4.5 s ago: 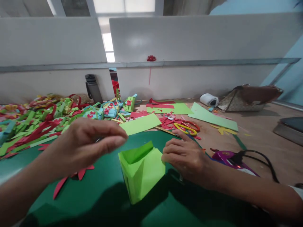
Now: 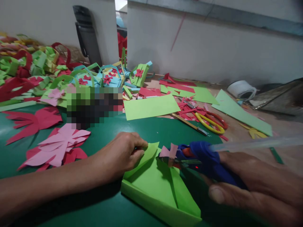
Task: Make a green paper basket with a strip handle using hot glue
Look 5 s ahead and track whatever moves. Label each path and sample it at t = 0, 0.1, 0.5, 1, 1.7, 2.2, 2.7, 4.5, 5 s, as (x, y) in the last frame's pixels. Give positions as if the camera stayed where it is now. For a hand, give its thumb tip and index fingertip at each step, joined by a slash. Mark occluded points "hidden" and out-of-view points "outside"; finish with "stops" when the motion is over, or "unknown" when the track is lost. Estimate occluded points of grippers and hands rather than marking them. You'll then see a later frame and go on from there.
folded green paper basket: (159, 186) (159, 186) (159, 186) (158, 186) (157, 187) (158, 187) (163, 186) stops
blue hot glue gun: (201, 160) (200, 155) (197, 149) (190, 146) (200, 153) (217, 155) (236, 156) hidden (230, 160)
left hand: (143, 149)/(148, 156) (143, 149)/(147, 156) (143, 151)/(147, 154) (142, 152)/(147, 153) (140, 152)/(145, 151) (141, 152)/(144, 156) (144, 161)/(150, 164) (132, 173)/(162, 164) (135, 175)/(164, 160)
right hand: (207, 184)/(198, 167) (206, 180)/(198, 166) (198, 170)/(201, 171) (185, 164)/(204, 168) (199, 174)/(206, 176) unknown

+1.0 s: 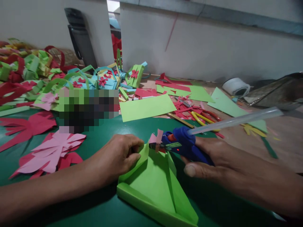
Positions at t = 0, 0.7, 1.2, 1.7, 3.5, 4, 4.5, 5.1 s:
folded green paper basket: (155, 187) (154, 187) (155, 188) (160, 187) (161, 184) (161, 185) stops
blue hot glue gun: (185, 145) (196, 152) (212, 153) (230, 153) hidden (225, 157) (221, 156) (221, 156)
left hand: (138, 154)/(144, 154) (136, 154)/(142, 153) (137, 154)/(141, 157) (140, 162)/(147, 165) (128, 175)/(158, 164) (132, 177)/(161, 161) (130, 178)/(160, 159) (131, 176)/(158, 155)
right hand: (180, 163)/(199, 166) (194, 173)/(202, 175) unknown

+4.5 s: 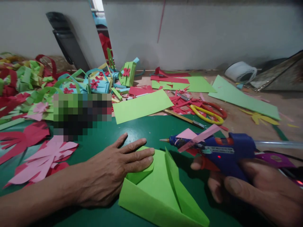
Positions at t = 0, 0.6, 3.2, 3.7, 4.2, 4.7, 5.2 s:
blue hot glue gun: (224, 153) (225, 153) (177, 147) (182, 148) (173, 147) (181, 157) (186, 161)
left hand: (126, 183)/(156, 161) (128, 181)/(155, 157) (138, 185)/(154, 171) (137, 184)/(153, 172) (138, 184)/(151, 178) (135, 183)/(147, 179) (134, 182)/(150, 177)
right hand: (217, 176)/(211, 183) (218, 175)/(209, 186) (181, 167)/(188, 161) (189, 168)/(193, 166) (179, 165)/(188, 162) (187, 179)/(191, 173) (197, 193)/(193, 171)

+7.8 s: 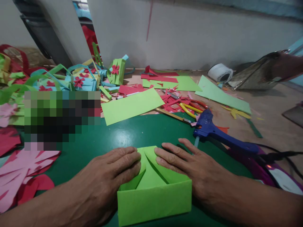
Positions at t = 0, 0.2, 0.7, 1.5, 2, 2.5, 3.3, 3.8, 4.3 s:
folded green paper basket: (153, 187) (152, 187) (150, 187) (151, 187) (151, 187) (150, 187) (149, 180) (153, 186) (150, 168)
left hand: (125, 184)/(147, 171) (128, 184)/(149, 169) (137, 186)/(150, 167) (135, 186)/(151, 162) (137, 184)/(150, 161) (137, 176)/(146, 154) (118, 175)/(132, 158) (114, 176)/(121, 171) (108, 159)/(117, 158)
right hand: (172, 175)/(154, 162) (167, 175)/(151, 164) (160, 163)/(152, 155) (163, 156)/(156, 153) (164, 179)/(148, 169) (156, 162)/(145, 151) (171, 160)/(159, 151) (182, 160)/(169, 156) (180, 181)/(196, 195)

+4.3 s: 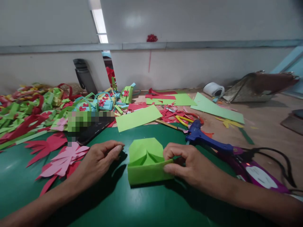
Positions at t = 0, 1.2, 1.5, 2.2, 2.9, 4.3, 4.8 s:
folded green paper basket: (149, 162) (145, 151) (145, 151) (146, 151) (146, 153) (146, 151) (148, 144)
left hand: (121, 146)/(126, 150) (126, 164)/(132, 168) (127, 163)/(132, 168) (137, 169)/(138, 159) (137, 174)/(138, 166) (132, 167)/(135, 169) (117, 158)/(120, 154)
right hand: (166, 165)/(173, 170) (170, 160)/(165, 167) (169, 161)/(162, 166) (168, 164)/(164, 168) (161, 174)/(159, 168) (164, 165)/(159, 166) (169, 162)/(163, 164)

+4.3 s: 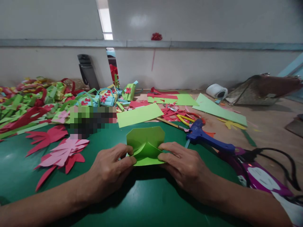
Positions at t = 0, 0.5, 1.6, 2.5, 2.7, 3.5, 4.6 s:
folded green paper basket: (146, 147) (148, 140) (148, 139) (153, 140) (152, 141) (152, 141) (155, 147)
left hand: (131, 161)/(134, 163) (116, 149)/(120, 146) (136, 156)/(141, 146) (138, 158)/(141, 149) (138, 157)/(141, 151) (143, 160)/(147, 157) (143, 167)/(140, 149)
right hand: (163, 160)/(159, 161) (169, 157)/(163, 158) (156, 165)/(152, 159) (148, 159)/(152, 173) (150, 158)/(157, 175) (147, 160)/(145, 166) (157, 157)/(152, 164)

